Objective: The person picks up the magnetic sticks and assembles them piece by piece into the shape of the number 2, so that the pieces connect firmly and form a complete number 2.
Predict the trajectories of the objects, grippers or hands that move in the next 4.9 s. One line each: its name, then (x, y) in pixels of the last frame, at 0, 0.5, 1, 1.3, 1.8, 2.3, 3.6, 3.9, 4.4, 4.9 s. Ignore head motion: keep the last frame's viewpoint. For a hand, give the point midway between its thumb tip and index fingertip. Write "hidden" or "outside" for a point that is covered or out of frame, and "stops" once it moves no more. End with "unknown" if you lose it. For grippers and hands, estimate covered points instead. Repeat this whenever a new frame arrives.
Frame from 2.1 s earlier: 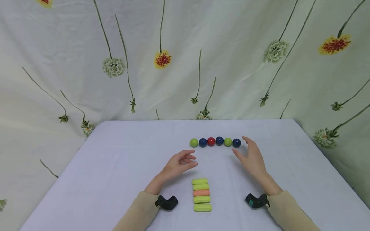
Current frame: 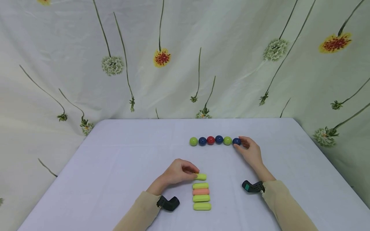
dark blue magnetic ball: (236, 142) (237, 145) (236, 147) (234, 149) (228, 153) (223, 157) (214, 165) stops
yellow-green magnetic stick: (199, 176) (199, 175) (197, 170) (196, 167) (197, 165) (197, 165) stops
left hand: (191, 174) (191, 175) (189, 170) (188, 167) (189, 166) stops
right hand: (229, 141) (230, 143) (228, 146) (226, 148) (220, 153) (214, 156) (206, 164) stops

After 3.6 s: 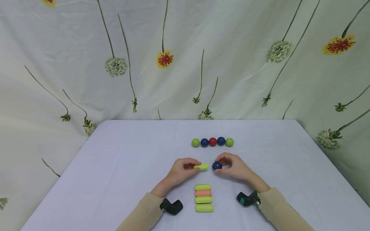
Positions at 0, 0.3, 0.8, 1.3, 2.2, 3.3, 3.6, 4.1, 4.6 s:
dark blue magnetic ball: (217, 166) (216, 167) (215, 167) (215, 167) (216, 166) (224, 158) stops
yellow-green magnetic stick: (201, 167) (201, 167) (201, 168) (202, 168) (204, 168) (212, 159) stops
left hand: (193, 166) (193, 167) (193, 167) (194, 167) (193, 167) (192, 164) (191, 161) (187, 147) (188, 138)
right hand: (208, 166) (207, 166) (207, 166) (206, 167) (206, 166) (214, 157) stops

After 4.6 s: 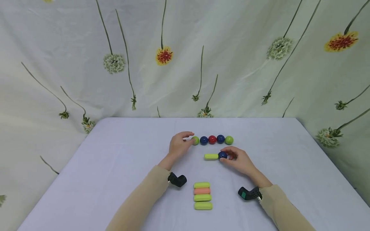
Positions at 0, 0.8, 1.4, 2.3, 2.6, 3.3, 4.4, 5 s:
lime green magnetic ball: (195, 141) (195, 141) (195, 144) (197, 152) (198, 155) stops
left hand: (187, 136) (190, 139) (189, 143) (191, 152) (192, 154) (192, 157) stops

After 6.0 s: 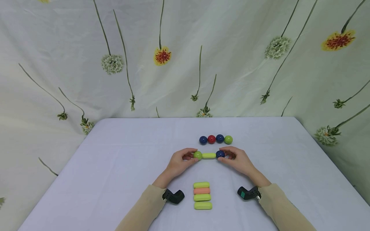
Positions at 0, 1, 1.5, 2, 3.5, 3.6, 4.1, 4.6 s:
yellow-green magnetic stick: (202, 185) (202, 185) (202, 185) (202, 185) (202, 184) (202, 184) (206, 183) (213, 177)
right hand: (211, 154) (212, 150) (201, 160) (194, 175) (192, 182) (192, 182) (195, 183) (201, 176)

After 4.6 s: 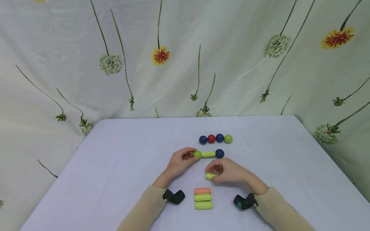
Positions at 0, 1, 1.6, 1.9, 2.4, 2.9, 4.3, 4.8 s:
yellow-green magnetic stick: (213, 177) (225, 166) (225, 164) (225, 164) (223, 164) stops
right hand: (201, 175) (215, 161) (215, 159) (215, 158) (215, 157) (215, 155) (212, 153) (212, 152)

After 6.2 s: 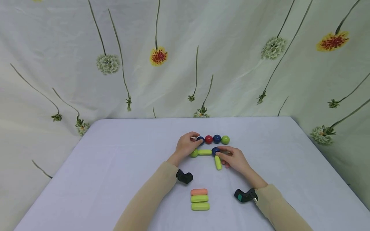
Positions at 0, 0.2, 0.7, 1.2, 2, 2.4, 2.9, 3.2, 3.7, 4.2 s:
dark blue magnetic ball: (200, 141) (200, 140) (198, 139) (198, 145) (211, 167) (213, 171) (214, 172) (215, 173) (214, 174) (218, 174)
left hand: (194, 138) (195, 138) (192, 137) (191, 144) (204, 165) (207, 170) (208, 172) stops

